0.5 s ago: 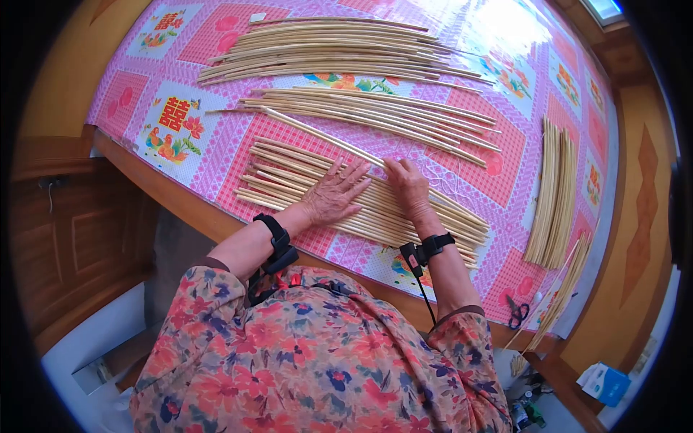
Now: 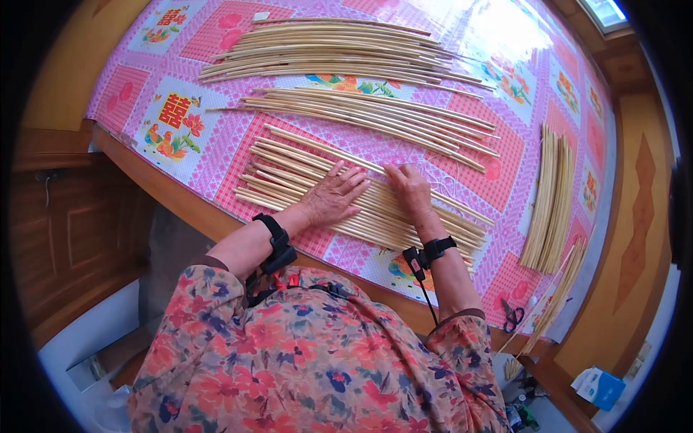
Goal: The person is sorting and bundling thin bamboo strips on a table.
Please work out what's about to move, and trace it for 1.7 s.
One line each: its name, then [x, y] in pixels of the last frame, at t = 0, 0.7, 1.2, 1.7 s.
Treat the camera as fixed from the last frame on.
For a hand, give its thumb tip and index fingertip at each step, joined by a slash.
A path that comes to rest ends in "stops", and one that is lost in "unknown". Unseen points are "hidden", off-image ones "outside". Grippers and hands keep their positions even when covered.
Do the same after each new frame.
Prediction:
single thin bamboo strip: [380, 170] [381, 174] [392, 178] [391, 177]
left hand: [358, 210]/[371, 182] [361, 209]/[371, 179] [361, 202]/[375, 177] [379, 172]/[380, 162]

